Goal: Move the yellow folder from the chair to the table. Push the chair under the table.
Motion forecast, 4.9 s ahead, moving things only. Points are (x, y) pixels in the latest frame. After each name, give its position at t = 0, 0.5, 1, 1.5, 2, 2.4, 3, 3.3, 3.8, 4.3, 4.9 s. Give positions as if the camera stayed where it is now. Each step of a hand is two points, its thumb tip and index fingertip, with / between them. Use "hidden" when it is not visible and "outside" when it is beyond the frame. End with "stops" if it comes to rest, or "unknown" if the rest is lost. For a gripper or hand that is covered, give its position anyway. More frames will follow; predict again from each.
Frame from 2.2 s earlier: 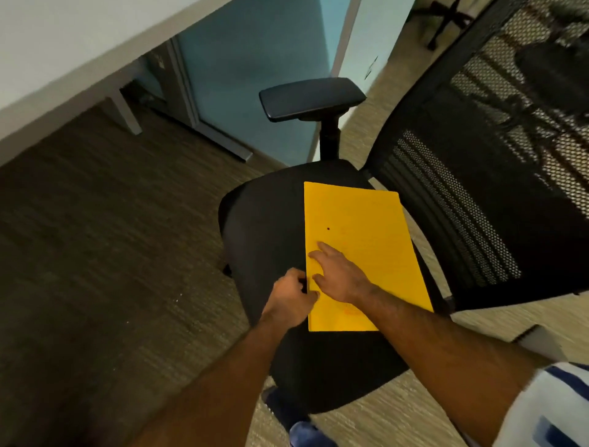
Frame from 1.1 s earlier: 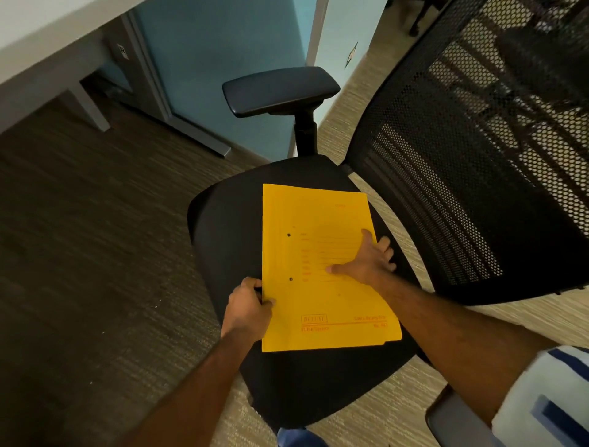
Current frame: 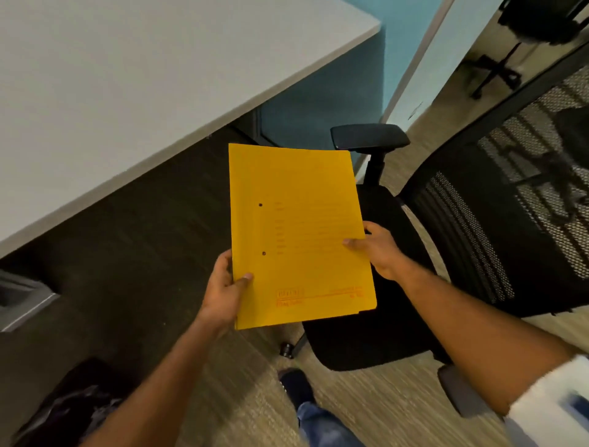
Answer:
yellow folder: (297, 231) (203, 212) outside outside outside outside outside outside outside stops
left hand: (249, 273)/(242, 250) (129, 285)/(112, 251) outside outside outside outside outside outside outside outside (87, 250)/(79, 224)
right hand: (344, 242)/(349, 226) (283, 268)/(279, 243) (116, 248)/(113, 219) outside outside outside outside outside outside (79, 153)/(82, 123) (202, 213)/(202, 186)

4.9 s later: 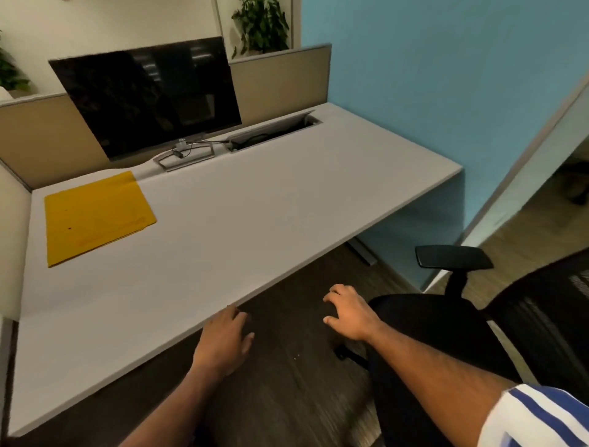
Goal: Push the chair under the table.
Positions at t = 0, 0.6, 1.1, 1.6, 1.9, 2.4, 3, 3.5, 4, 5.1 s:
left hand: (255, 333)/(250, 314) (277, 410)/(271, 386) (393, 445)/(384, 414) outside outside outside outside outside outside outside
right hand: (323, 318)/(322, 296) (400, 400)/(405, 381) (532, 436)/(532, 411) outside outside outside outside outside outside (557, 436)/(575, 381)

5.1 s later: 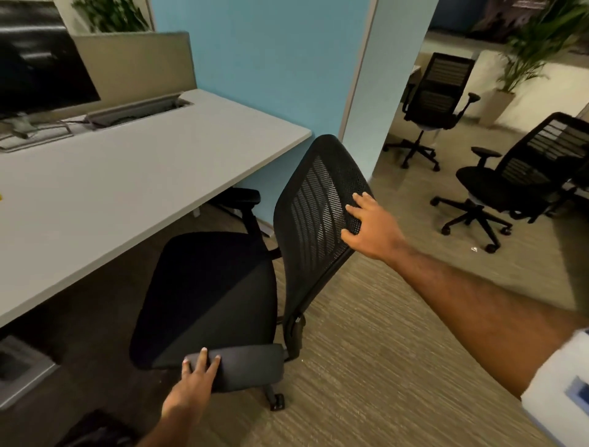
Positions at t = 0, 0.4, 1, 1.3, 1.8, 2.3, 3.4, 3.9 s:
black mesh-back office chair: (269, 281) (269, 281) (264, 272) (261, 269) (285, 278) (252, 258) (162, 211) (175, 199)
left hand: (206, 387)/(218, 350) (215, 357)/(208, 327) (274, 245)/(262, 224) (255, 260)/(252, 239) (253, 257)/(206, 245) (212, 239)/(172, 262) (136, 210)/(120, 207) (147, 201)/(128, 198)
right hand: (342, 231)/(349, 204) (300, 233)/(313, 206) (279, 206)/(275, 215) (264, 201)/(261, 200) (253, 212)/(249, 219) (253, 202)/(249, 198) (199, 171)/(204, 170) (201, 167)/(208, 163)

